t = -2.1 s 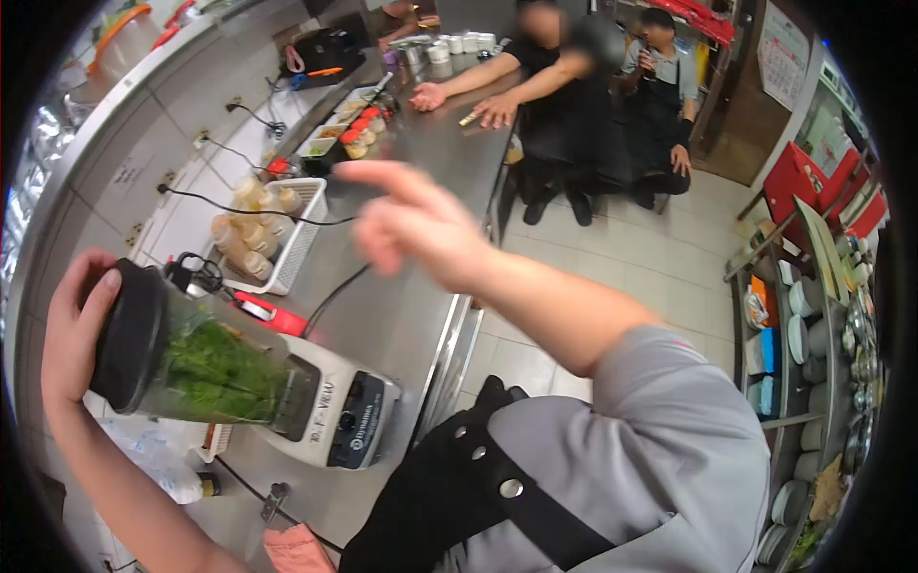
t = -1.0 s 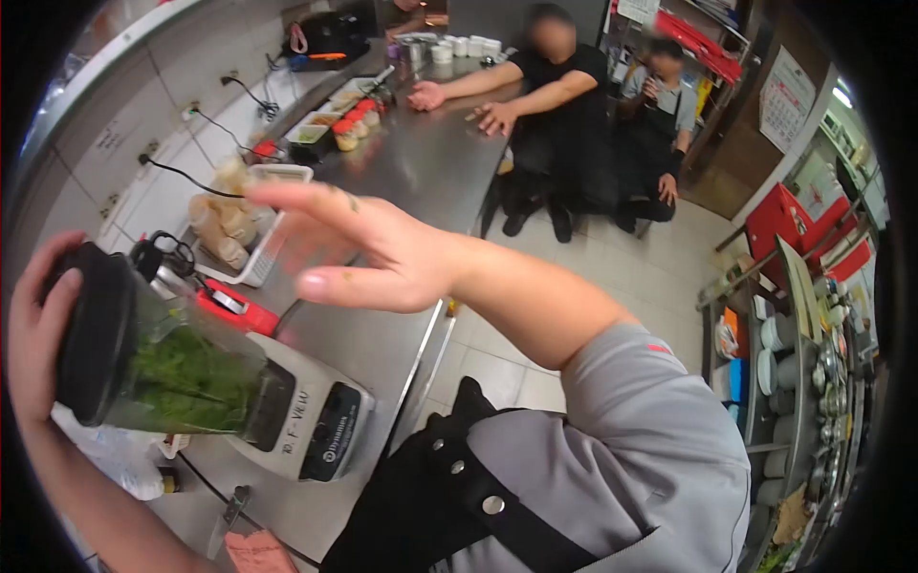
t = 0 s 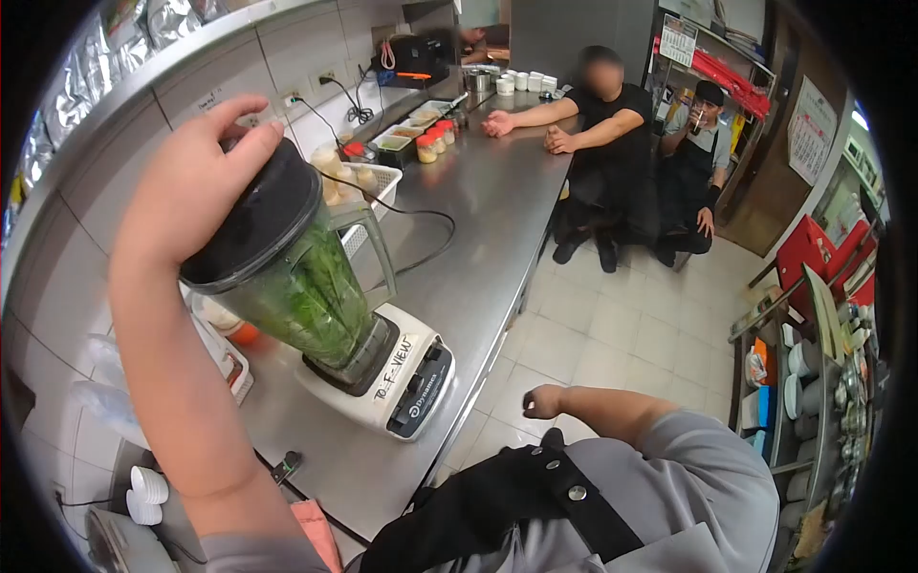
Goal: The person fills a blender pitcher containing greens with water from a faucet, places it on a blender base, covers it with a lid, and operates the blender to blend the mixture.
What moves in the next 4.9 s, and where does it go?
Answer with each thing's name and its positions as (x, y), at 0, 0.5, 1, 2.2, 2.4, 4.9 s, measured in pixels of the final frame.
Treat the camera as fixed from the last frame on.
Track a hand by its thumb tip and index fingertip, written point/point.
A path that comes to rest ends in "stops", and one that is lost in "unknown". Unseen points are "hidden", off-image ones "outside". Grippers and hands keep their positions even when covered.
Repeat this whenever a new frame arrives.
pink cleaning cloth: (316, 530) (316, 530) (333, 533) (610, 470) (600, 447) hidden
left hand: (273, 125)/(254, 112) (197, 472)/(182, 462) (351, 539)/(329, 533) (605, 458)/(620, 443) (603, 466)/(598, 450) unknown
right hand: (528, 417)/(532, 412) (625, 436)/(628, 433) (636, 440)/(641, 441) (599, 438)/(585, 431) (594, 490)/(584, 495) unknown

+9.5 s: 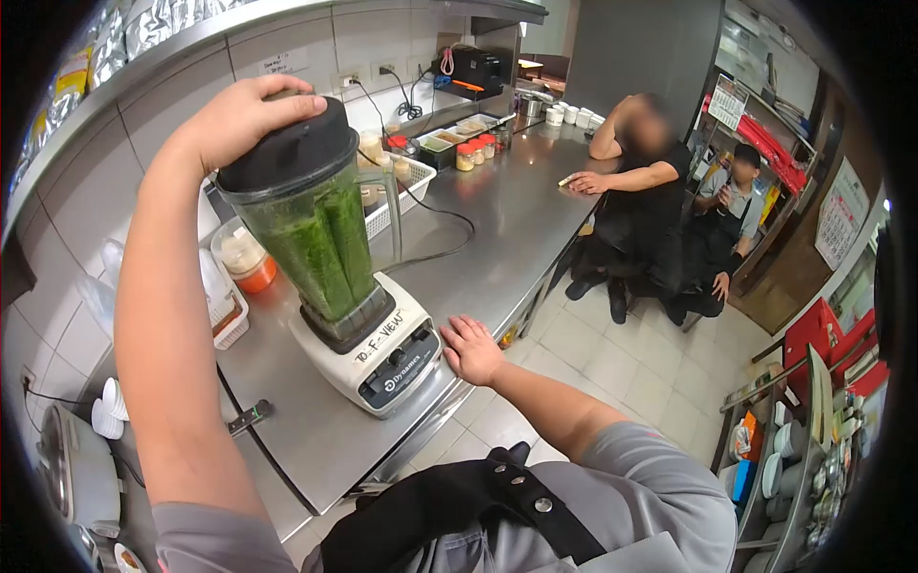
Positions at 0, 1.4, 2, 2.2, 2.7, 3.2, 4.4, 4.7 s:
right hand: (447, 352)/(446, 329) (446, 351)/(443, 327) (448, 351)/(445, 327) (449, 350)/(446, 327) (449, 350)/(446, 327) (465, 316)/(460, 303) (427, 472)/(384, 441) (620, 501)/(540, 519)

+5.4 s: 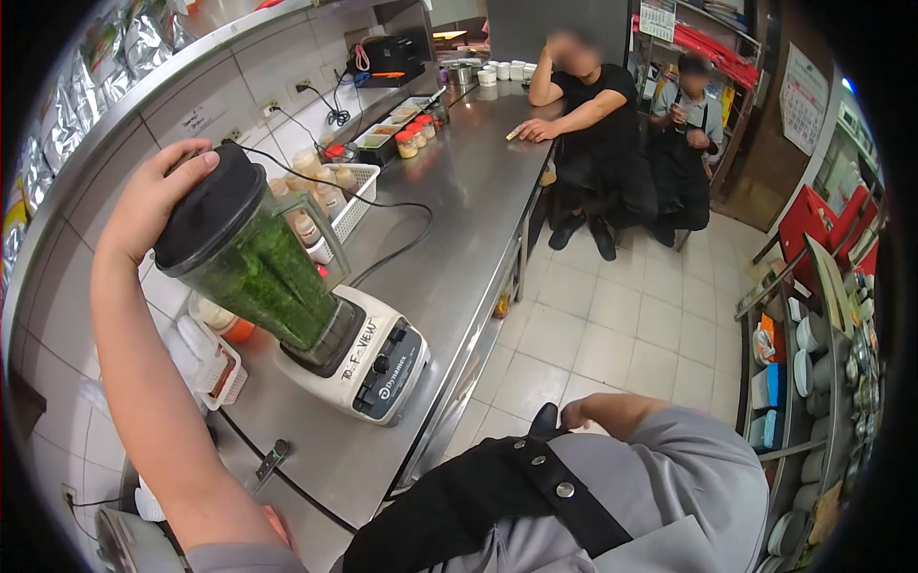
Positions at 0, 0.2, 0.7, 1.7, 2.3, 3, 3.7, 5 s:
right hand: (557, 431)/(567, 429) (563, 414)/(568, 406) (486, 444)/(489, 441) (488, 388)/(493, 393) (441, 351)/(436, 318) (399, 302)/(393, 281) (390, 333)/(379, 300) (578, 439)/(580, 433)

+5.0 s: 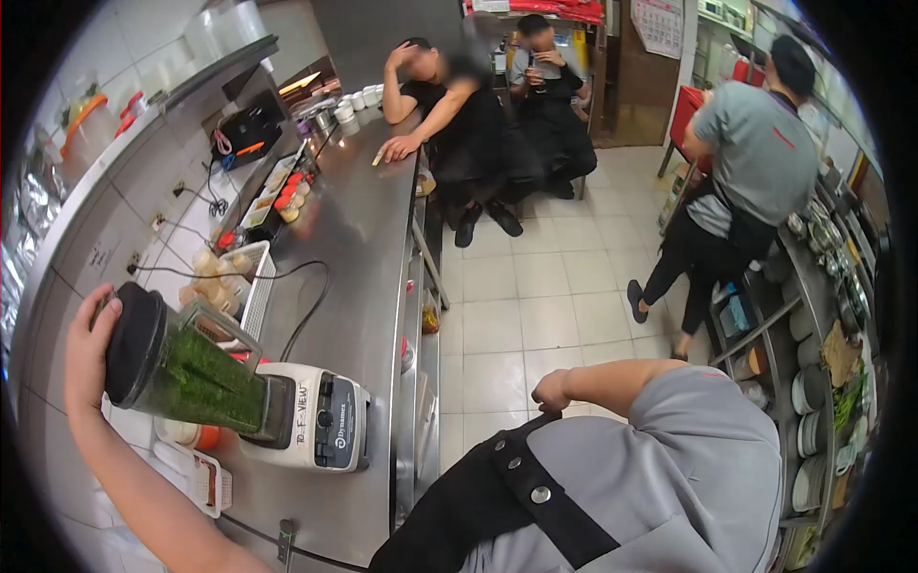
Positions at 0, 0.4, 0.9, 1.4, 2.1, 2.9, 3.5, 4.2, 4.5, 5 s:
left hand: (110, 303)/(109, 291) (125, 283)/(119, 289) stops
right hand: (543, 410)/(544, 403) (587, 420)/(593, 416) (604, 422)/(612, 419) (595, 416)/(602, 414) (588, 425)/(596, 422) (583, 430)/(590, 424) (537, 459)/(513, 467) (656, 493)/(591, 516) (591, 487)/(548, 498) (619, 495)/(572, 516)

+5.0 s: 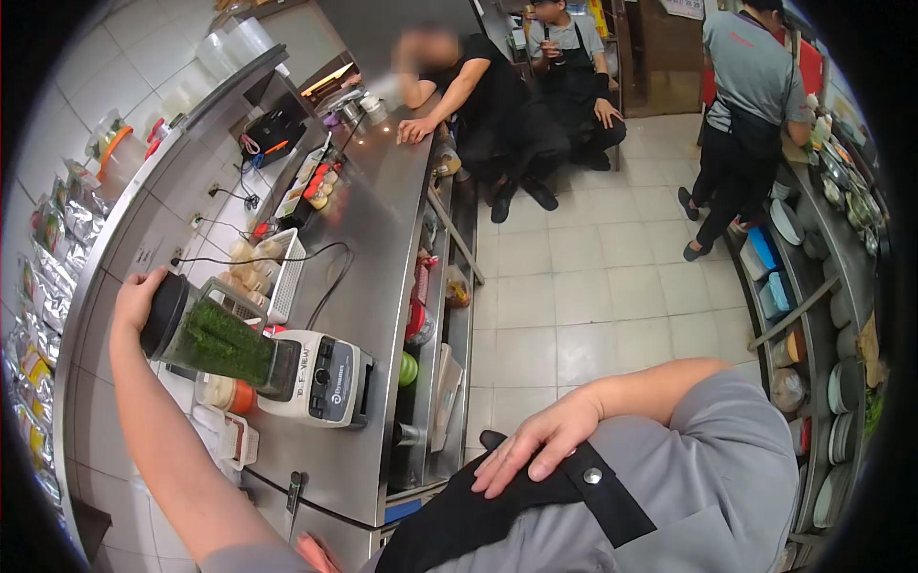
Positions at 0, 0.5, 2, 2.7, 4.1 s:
right hand: (536, 475)/(488, 487) (532, 485)/(489, 497) (613, 423)/(613, 414) (587, 412)/(590, 399) (613, 403)/(625, 403)

